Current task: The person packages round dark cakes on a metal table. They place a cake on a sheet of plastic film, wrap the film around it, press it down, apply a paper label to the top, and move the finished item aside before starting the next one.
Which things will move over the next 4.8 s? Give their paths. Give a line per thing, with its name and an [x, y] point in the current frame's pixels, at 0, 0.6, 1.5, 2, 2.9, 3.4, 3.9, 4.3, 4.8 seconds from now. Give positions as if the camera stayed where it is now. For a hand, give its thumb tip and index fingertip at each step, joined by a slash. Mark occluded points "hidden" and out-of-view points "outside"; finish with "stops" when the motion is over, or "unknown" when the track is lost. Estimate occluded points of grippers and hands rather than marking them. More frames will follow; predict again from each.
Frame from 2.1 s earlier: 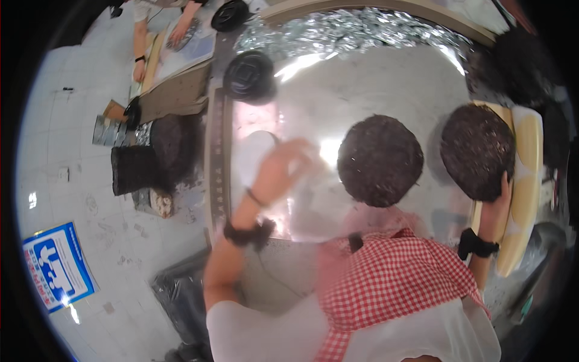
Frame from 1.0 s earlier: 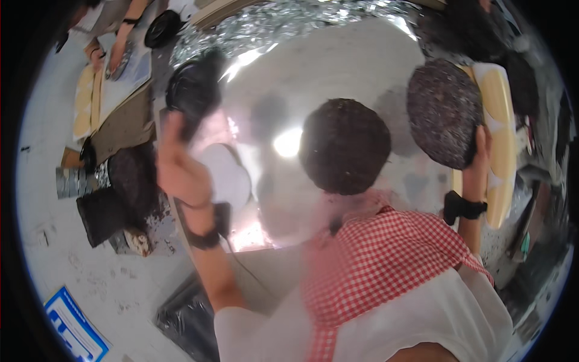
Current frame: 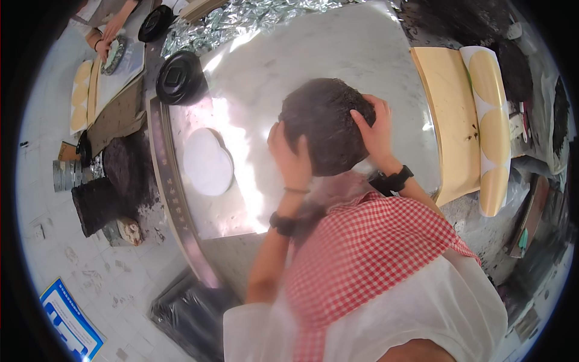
long dark printed band: [170, 195] [161, 202] [103, 248] [255, 252] [345, 102] [357, 104] [388, 123] [383, 114] [342, 84]
left hand: [302, 138]/[280, 122] [183, 207]/[175, 211] [134, 242]/[115, 237] [166, 205]/[155, 188] [278, 188]/[294, 167] [323, 183]/[324, 177] [336, 171]/[333, 170] [335, 170]/[333, 167] [339, 129]/[349, 111]
right hand: [352, 112]/[363, 97] [416, 116]/[418, 105] [367, 109]/[367, 88] [484, 93]/[482, 77] [400, 163]/[395, 152] [361, 164]/[361, 161] [367, 159]/[362, 156] [354, 172]/[350, 169] [353, 174]/[354, 171]

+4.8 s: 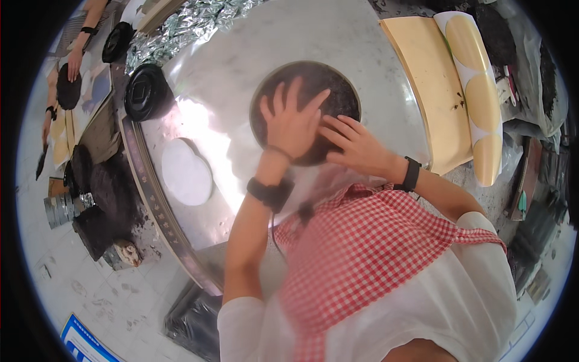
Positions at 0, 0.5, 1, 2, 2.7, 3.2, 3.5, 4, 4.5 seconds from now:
round dark seaweed cake: [306, 111] [300, 109] [300, 109] [301, 99] [296, 100] stops
long dark printed band: [306, 62] [248, 105] [246, 105] hidden hidden hidden hidden hidden hidden
clear plastic film sheet: [303, 109] [303, 109] [298, 119] [296, 95] [290, 87] [289, 90] [291, 93] [294, 102] [296, 108]
left hand: [315, 113]/[324, 93] [285, 208]/[279, 204] [283, 177]/[283, 171] [311, 140]/[307, 139] [303, 132]/[291, 104] [303, 134]/[281, 109] [305, 135]/[285, 103] [308, 122]/[277, 85] [306, 106]/[290, 78]
right hand: [338, 158]/[338, 155] [333, 145]/[328, 142] [334, 145]/[325, 141] [348, 145]/[352, 135] [311, 124]/[313, 102] [312, 126]/[305, 95] [305, 118]/[295, 86] [309, 117]/[290, 83] [312, 111]/[305, 75]

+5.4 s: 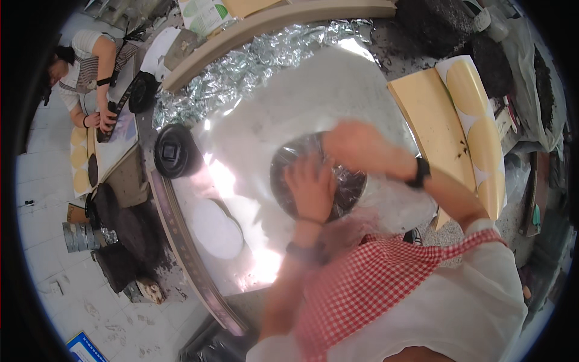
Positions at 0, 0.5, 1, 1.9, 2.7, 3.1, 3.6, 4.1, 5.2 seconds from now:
round dark seaweed cake: [318, 177] [318, 178] [320, 175] [318, 169] [318, 167] [318, 166] [317, 165] [308, 179] [319, 176]
clear plastic film sheet: [318, 172] [321, 176] [327, 175] [318, 169] [318, 167] [318, 166] [317, 165] [308, 179] [319, 176]
small silver sachet: hidden [334, 106] [340, 169] hidden hidden hidden hidden hidden hidden
round green and white sticker: hidden hidden hidden hidden [486, 182] [482, 179] [520, 187] [334, 168] [318, 182]
left hand: [332, 176]/[330, 159] [331, 177]/[323, 155] [328, 175]/[331, 151] [327, 169]/[330, 154] [324, 162]/[321, 146] unknown
right hand: [339, 158]/[334, 151] [328, 110]/[325, 100] [346, 194]/[345, 187] [472, 145]/[487, 136] [473, 190]/[476, 189] [470, 194]/[474, 191] [526, 205]/[526, 200] [371, 187]/[353, 173] [308, 182]/[301, 155]

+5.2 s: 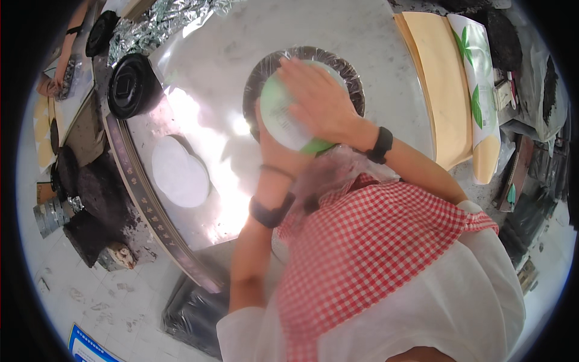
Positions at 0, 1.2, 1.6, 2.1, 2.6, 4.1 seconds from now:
round dark seaweed cake: hidden [313, 110] [294, 96] hidden hidden hidden
round dark seaweed cake: [304, 100] hidden hidden [319, 125] hidden hidden
clear plastic film sheet: [304, 100] [311, 108] [294, 96] [319, 125] hidden hidden
round green and white sticker: [302, 107] hidden hidden [317, 123] hidden hidden
left hand: [326, 131]/[301, 92] [278, 157]/[270, 131] [276, 139]/[240, 122] [218, 170]/[214, 162] [191, 172]/[180, 171] [195, 113]/[187, 117]
right hand: [291, 106]/[283, 72] [396, 61]/[360, 44] [355, 91]/[352, 66] [332, 88]/[319, 66] outside [507, 70]/[512, 74]

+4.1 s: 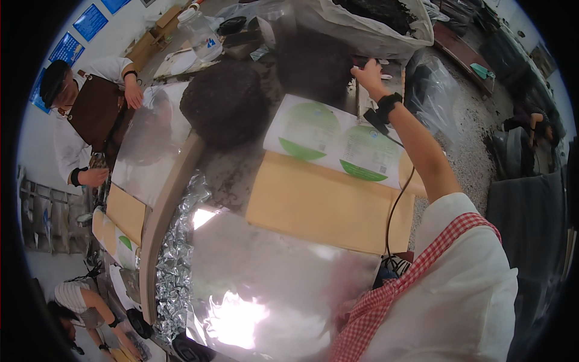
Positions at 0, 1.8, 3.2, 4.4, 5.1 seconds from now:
round dark seaweed cake: hidden hidden [245, 325] [259, 327] [249, 300]
round dark seaweed cake: hidden hidden [241, 324] [253, 325] [266, 136]
left hand: [238, 344]/[236, 347] [302, 324]/[291, 314] [269, 332]/[247, 321] [300, 345]/[275, 326] [242, 332]/[239, 317]
right hand: [350, 68]/[357, 59] [330, 71]/[325, 62] [293, 337]/[287, 337] [308, 348]/[294, 341] [316, 130]/[321, 119]

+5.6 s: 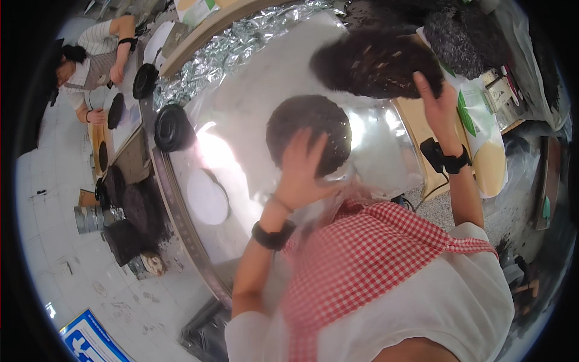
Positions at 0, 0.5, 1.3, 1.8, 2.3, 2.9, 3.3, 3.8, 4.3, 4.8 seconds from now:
round dark seaweed cake: [308, 136] [330, 117] [337, 106] [363, 105] [341, 112] [290, 139] [285, 139] stops
round dark seaweed cake: [378, 65] [346, 105] [336, 87] [362, 90] [341, 95] [375, 72] [383, 85] [381, 92] [391, 80] [388, 71]
round black plastic tray: [172, 128] [172, 128] [172, 128] [172, 128] [172, 128] [172, 128] [172, 128] [172, 127] [128, 142] [284, 132]
left hand: [329, 174]/[325, 135] [330, 166]/[339, 153] [304, 159]/[291, 132] [294, 144]/[277, 137] [272, 127]/[254, 117] [272, 157]/[254, 147] [190, 156]/[189, 152] [182, 146]/[180, 142] [118, 171]/[119, 164] [296, 167]/[292, 162]
right hand: [412, 76]/[411, 69] [388, 111]/[374, 102] [375, 91]/[365, 84] [397, 97]/[387, 89] [377, 99]/[366, 92] [405, 87]/[393, 79] [412, 97]/[401, 92] [408, 110]/[406, 93] [414, 114]/[417, 93] [403, 108]/[405, 94]

